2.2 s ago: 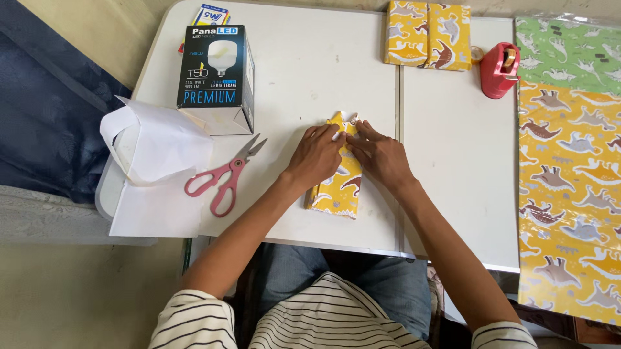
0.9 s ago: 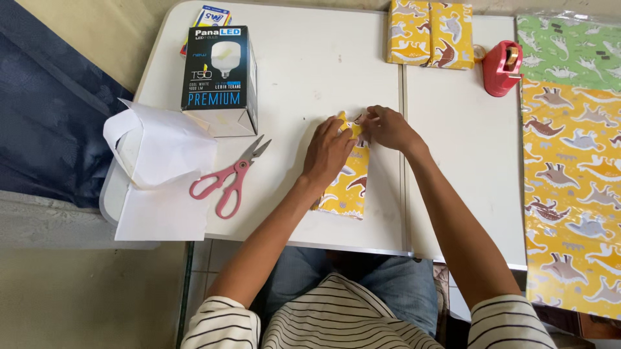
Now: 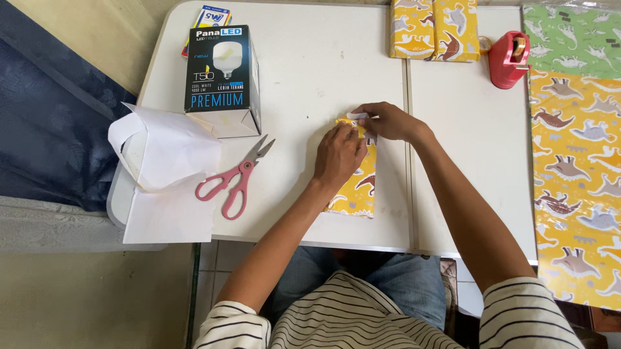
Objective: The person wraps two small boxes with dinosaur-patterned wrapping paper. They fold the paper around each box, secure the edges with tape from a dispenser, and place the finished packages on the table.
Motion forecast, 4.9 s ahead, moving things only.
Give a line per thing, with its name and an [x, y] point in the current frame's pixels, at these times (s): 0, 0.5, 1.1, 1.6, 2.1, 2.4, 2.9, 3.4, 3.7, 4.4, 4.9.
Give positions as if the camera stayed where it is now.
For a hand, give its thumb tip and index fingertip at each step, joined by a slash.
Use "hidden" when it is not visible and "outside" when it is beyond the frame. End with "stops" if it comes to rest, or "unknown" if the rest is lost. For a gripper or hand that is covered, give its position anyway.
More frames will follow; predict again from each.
narrow box in yellow dinosaur paper: [353, 168] [353, 170] [352, 170] [354, 171] [354, 171] [353, 171] [353, 172] [347, 172] [348, 171] [353, 172] [370, 156]
left hand: [362, 140]/[355, 130] [361, 140]/[356, 130] [355, 141]/[354, 139] [347, 140]/[345, 116] [348, 139]/[343, 119] [348, 141]/[343, 121] [351, 139]/[354, 119] [352, 130]/[344, 122] [354, 130]/[345, 125] [361, 125]/[354, 122] [375, 109]/[366, 109]
right hand: [359, 121]/[355, 115] [359, 124]/[352, 116] [351, 121]/[347, 117] [359, 139]/[347, 117] [359, 145]/[358, 129] [367, 150]/[371, 118] [366, 149]/[369, 139] [362, 153]/[370, 133] [365, 153]/[369, 138] [378, 154]/[383, 134] [527, 80]/[527, 78]

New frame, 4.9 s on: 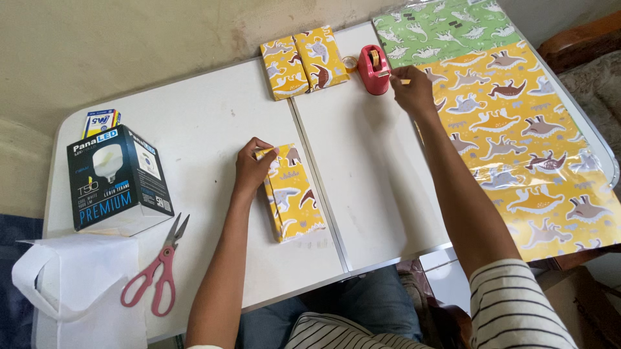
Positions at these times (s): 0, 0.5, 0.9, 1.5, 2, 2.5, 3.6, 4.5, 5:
narrow box in yellow dinosaur paper: [290, 192] [319, 178] [342, 158] [347, 156] stops
left hand: [276, 150]/[269, 152] [311, 134]/[307, 132] [333, 116]/[326, 115] [335, 117]/[332, 118] [334, 116]/[331, 117] [337, 135]/[335, 114] stops
right hand: [392, 77]/[392, 75] [386, 61]/[386, 69] [380, 67]/[386, 75] [389, 68]/[391, 86] [391, 69]/[391, 85] [391, 73]/[390, 85] [387, 80]/[382, 84] [401, 82]/[392, 82] [396, 90]/[402, 93]

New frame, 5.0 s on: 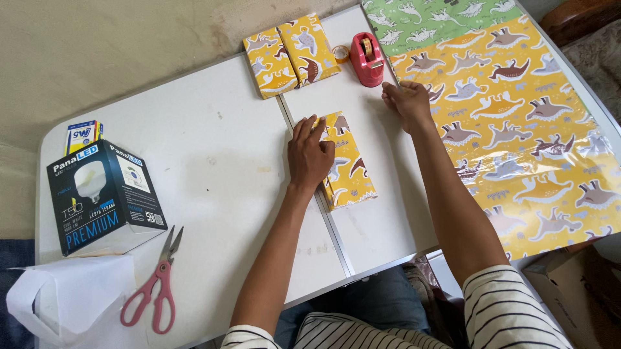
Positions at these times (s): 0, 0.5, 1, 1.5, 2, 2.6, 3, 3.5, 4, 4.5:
strip of clear yellowish tape: hidden hidden hidden [348, 108] [320, 119] hidden hidden hidden hidden hidden
left hand: [323, 142]/[322, 120] [323, 142]/[322, 119] [323, 141]/[323, 118] [323, 141]/[321, 120] [313, 132]/[311, 118] [318, 133]/[322, 114] stops
right hand: [388, 83]/[395, 85] [383, 67]/[379, 73] [381, 73]/[379, 77] [356, 99]/[354, 103] [328, 115]/[329, 118] [326, 120]/[331, 122] [325, 120]/[330, 121] [329, 118]/[331, 120] [326, 114]/[331, 119] [332, 111]/[341, 112]

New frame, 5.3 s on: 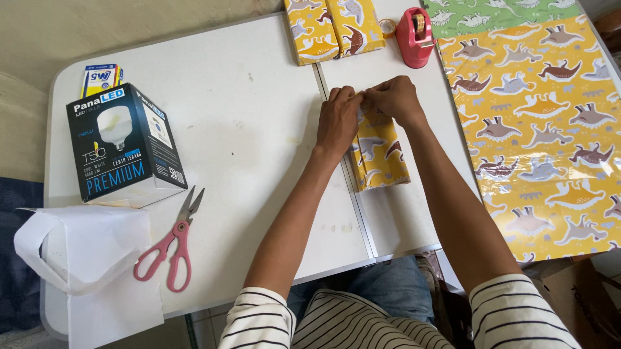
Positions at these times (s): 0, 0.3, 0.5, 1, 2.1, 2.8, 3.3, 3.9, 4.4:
left hand: [353, 111]/[361, 97] [355, 110]/[359, 104] [349, 108]/[357, 93] [348, 103]/[346, 94] [348, 106]/[354, 86] [353, 110]/[361, 91] [349, 111]/[360, 91] [355, 106]/[361, 92] [367, 113]/[360, 95]
right hand: [368, 91]/[371, 96] [370, 91]/[373, 95] [368, 90]/[369, 93] [365, 89]/[367, 90] [371, 88]/[375, 83] [368, 103]/[376, 98] [372, 107]/[369, 120] [365, 118]/[366, 135] [365, 136]/[391, 147]

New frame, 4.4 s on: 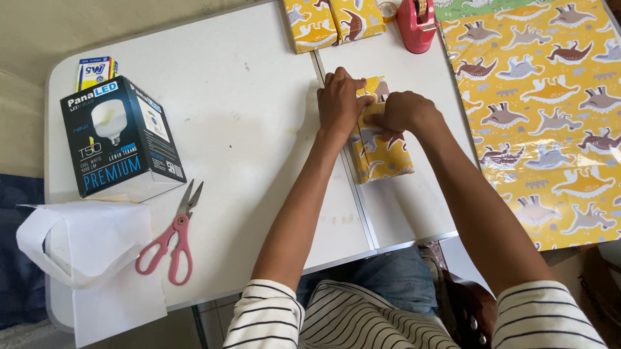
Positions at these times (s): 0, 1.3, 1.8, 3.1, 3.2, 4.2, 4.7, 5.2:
strip of clear yellowish tape: hidden [371, 100] [366, 86] hidden hidden hidden hidden [440, 104]
left hand: [371, 102]/[364, 83] [365, 106]/[355, 69] [367, 107]/[359, 75] [366, 114]/[369, 98] [365, 114]/[369, 98] [360, 107]/[364, 94] stops
right hand: [369, 126]/[396, 137] [376, 106]/[377, 101] [378, 87]/[378, 86] [437, 81]/[436, 75] [429, 93]/[426, 87] [443, 113]/[453, 128] [457, 103]/[432, 90] [436, 31]/[444, 29]

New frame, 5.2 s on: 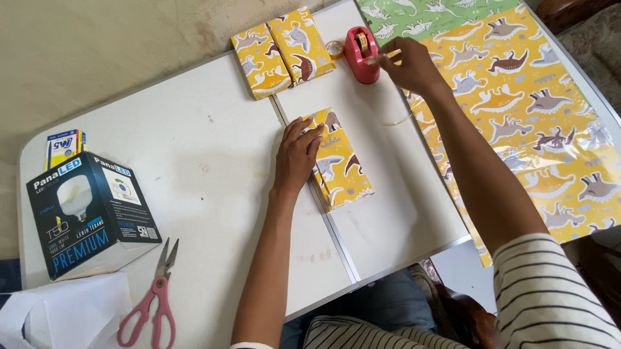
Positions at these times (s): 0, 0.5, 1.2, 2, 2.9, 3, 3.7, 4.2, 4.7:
short piece of clear tape: hidden hidden [378, 60] [379, 68] [379, 71] [380, 72] [384, 84] [389, 97] [380, 101]
right hand: [378, 59]/[386, 55] [368, 51]/[378, 61] [390, 57]/[385, 68] [382, 68]/[395, 81] [385, 72]/[383, 78] [384, 71]/[385, 75] [385, 85]/[387, 82] [391, 96]/[392, 94] [390, 99]/[388, 100]

